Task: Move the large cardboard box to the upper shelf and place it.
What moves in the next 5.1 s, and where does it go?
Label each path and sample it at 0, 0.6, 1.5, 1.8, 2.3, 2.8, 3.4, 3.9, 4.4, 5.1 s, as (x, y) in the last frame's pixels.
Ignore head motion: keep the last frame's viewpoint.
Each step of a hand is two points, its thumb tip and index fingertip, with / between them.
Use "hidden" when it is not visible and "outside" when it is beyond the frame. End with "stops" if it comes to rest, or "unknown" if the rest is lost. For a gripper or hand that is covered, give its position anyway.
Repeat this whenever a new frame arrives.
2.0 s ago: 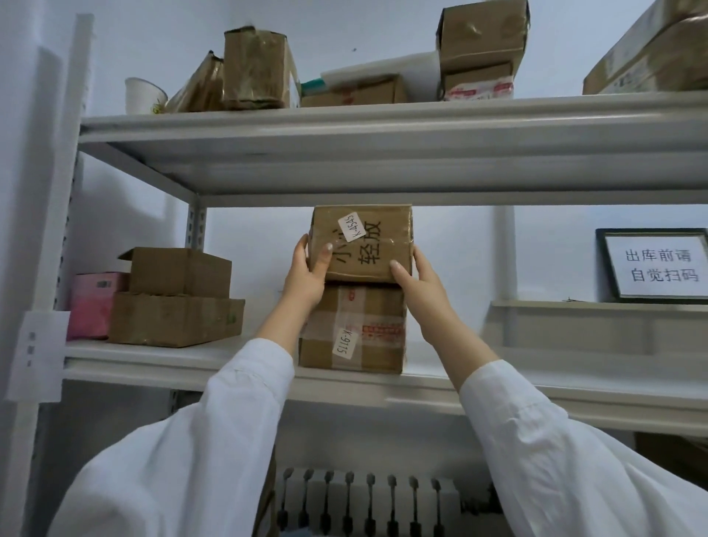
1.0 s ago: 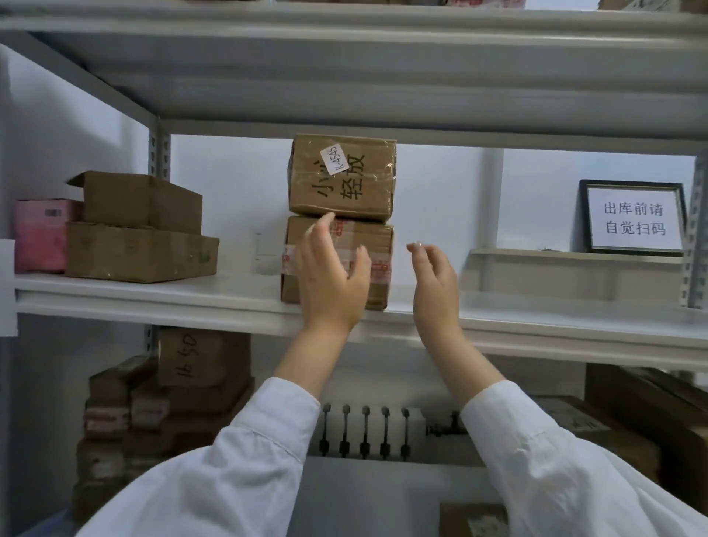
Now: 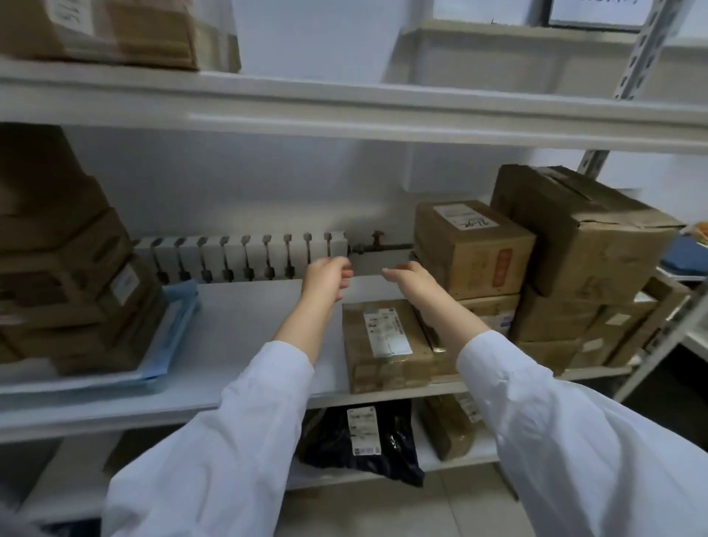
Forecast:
small cardboard box with printed barcode: (386, 343) (388, 343) (341, 288) (278, 247) (104, 134) hidden hidden outside outside outside
left hand: (343, 262)/(350, 267) (366, 337)/(363, 347) (326, 247)/(310, 250) (263, 206)/(216, 174) outside unknown
right hand: (380, 268)/(398, 264) (392, 325)/(401, 332) (370, 254)/(384, 267) (312, 190)/(321, 206) (164, 29)/(183, 73) unknown

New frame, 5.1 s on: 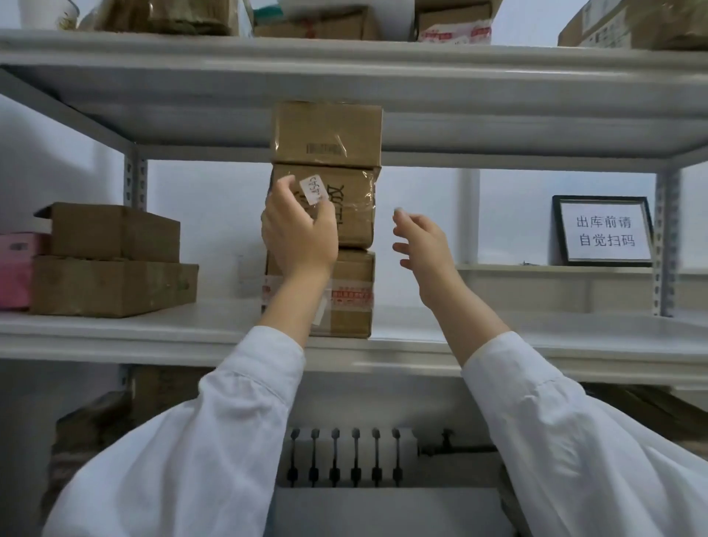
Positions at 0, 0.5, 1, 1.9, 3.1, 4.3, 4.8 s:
cardboard box with red stamp print: (600, 483) (600, 483) (600, 483) (594, 478) (482, 462) (425, 304) (411, 306)
left hand: (322, 193)/(297, 178) (407, 342)/(420, 346) (484, 422)/(496, 424) (568, 455)/(601, 488) (409, 381)/(438, 444) (434, 330)/(386, 312) (419, 333)/(382, 324)
right hand: (397, 210)/(392, 218) (453, 370)/(443, 378) (535, 425)/(526, 420) (607, 456)/(625, 458) (564, 384)/(590, 383) (489, 326)/(475, 293) (503, 333)/(499, 313)

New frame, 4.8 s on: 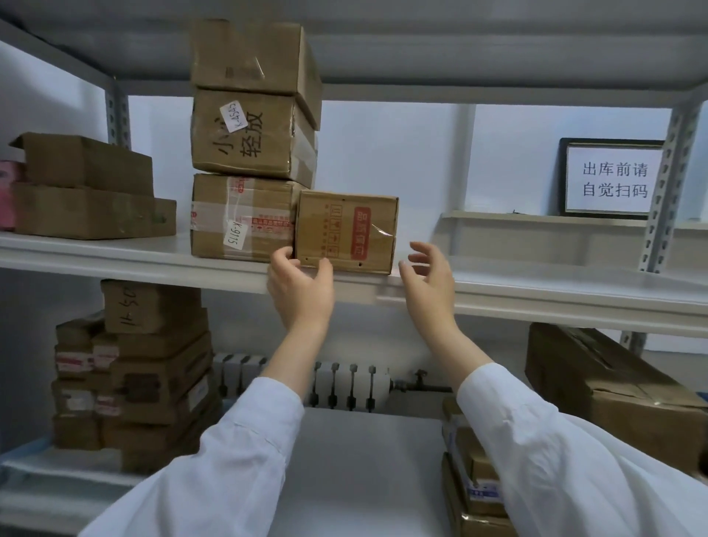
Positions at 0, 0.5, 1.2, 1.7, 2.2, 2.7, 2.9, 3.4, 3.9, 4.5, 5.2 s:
cardboard box with blue and white tape: (471, 460) (471, 460) (499, 448) (489, 450) (446, 418) (426, 375) (424, 322) (428, 179) (361, 126) (357, 149) (357, 152)
left hand: (322, 257)/(292, 248) (404, 329)/(393, 329) (485, 448)/(482, 469) (466, 425)/(454, 444) (395, 379)/(401, 404) (344, 316)/(365, 372) (343, 274)/(362, 334) (362, 185)/(363, 185) (352, 127)/(326, 131) (318, 148)/(291, 148) (383, 285)/(368, 276)
right hand: (403, 261)/(407, 243) (463, 343)/(456, 336) (503, 429)/(520, 431) (500, 420)/(517, 419) (510, 364)/(523, 374) (511, 325)/(503, 348) (523, 282)/(507, 317) (571, 62)/(577, 91) (408, 122)/(398, 109) (390, 171)/(389, 150) (468, 298)/(458, 308)

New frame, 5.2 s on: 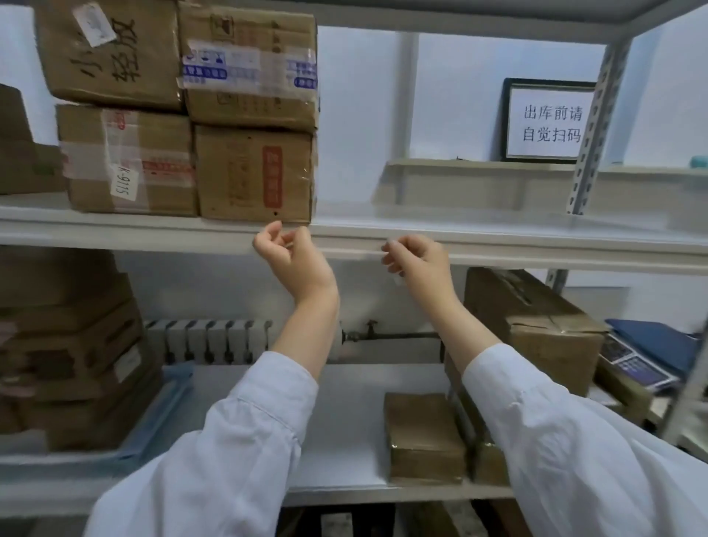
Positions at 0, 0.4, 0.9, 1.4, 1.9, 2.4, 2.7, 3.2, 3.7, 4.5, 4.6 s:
flat taped cardboard box with shipping label: (424, 436) (424, 436) (428, 431) (413, 407) (352, 351) (260, 237) outside outside outside outside outside
left hand: (297, 233)/(280, 224) (372, 334)/(351, 338) (407, 435)/(400, 446) (391, 372)/(377, 380) (327, 306)/(293, 316) (187, 102)/(127, 119) outside outside outside (342, 199)/(318, 179) (364, 242)/(342, 230)
right hand: (390, 243)/(380, 253) (424, 324)/(431, 335) (434, 415)/(440, 430) (426, 374)/(446, 375) (365, 298)/(389, 287) (267, 139)/(291, 164) outside outside outside (439, 189)/(427, 192) (476, 227)/(459, 237)

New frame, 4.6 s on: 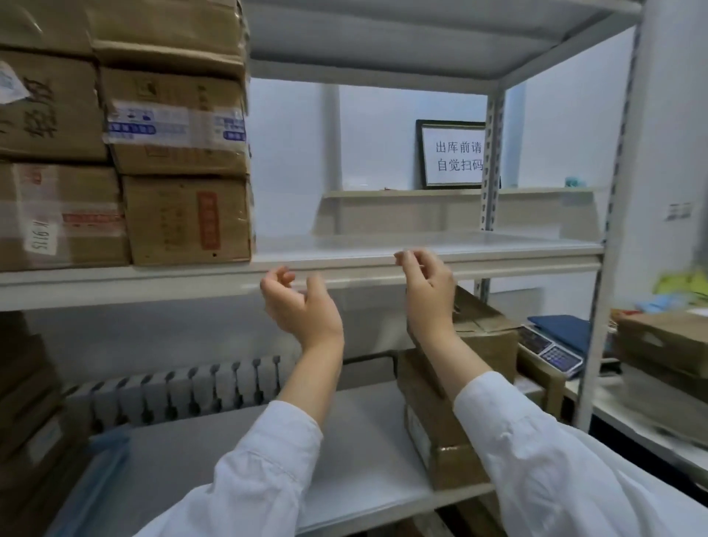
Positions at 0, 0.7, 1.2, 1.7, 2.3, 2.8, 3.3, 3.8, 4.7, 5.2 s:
large long cardboard box with red characters: (481, 338) (504, 341) (489, 343) (449, 375) (462, 369) (434, 229) (328, 199) (305, 209) (289, 218) (289, 218)
left hand: (309, 276)/(287, 267) (482, 310)/(443, 358) (435, 318)/(436, 350) (364, 325)/(374, 359) (348, 301)/(364, 336) (310, 209)/(340, 235) (283, 149)/(270, 199) (289, 225)/(250, 211) (403, 293)/(404, 291) (434, 357)/(426, 359)
right hand: (404, 253)/(392, 263) (495, 317)/(504, 327) (476, 316)/(487, 323) (505, 296)/(532, 311) (556, 278)/(582, 300) (517, 160)/(542, 146) (362, 219)/(371, 173) (359, 235)/(360, 209) (451, 286)/(438, 284) (468, 359)/(478, 353)

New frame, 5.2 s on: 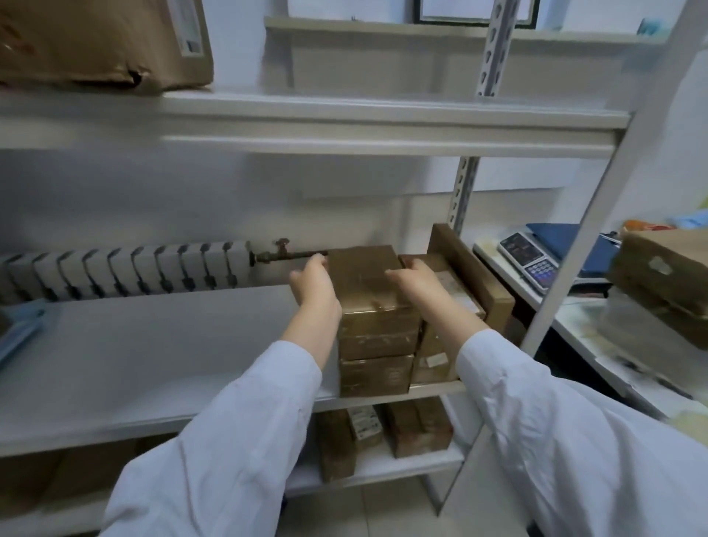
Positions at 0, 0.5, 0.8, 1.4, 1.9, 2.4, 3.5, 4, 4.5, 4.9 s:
plain brown box with white shipping label: (371, 299) (373, 303) (354, 282) (227, 221) hidden hidden outside outside hidden hidden
plain brown box with glossy clear tape: (375, 374) (375, 374) (375, 374) (375, 374) (375, 374) (375, 374) (375, 374) (375, 374) (375, 374) (368, 343)
left hand: (326, 262)/(320, 263) (348, 274)/(342, 312) (312, 235)/(330, 266) (154, 101)/(163, 171) unknown
right hand: (382, 268)/(406, 261) (392, 279)/(411, 276) (364, 244)/(393, 231) (226, 81)/(283, 131) unknown

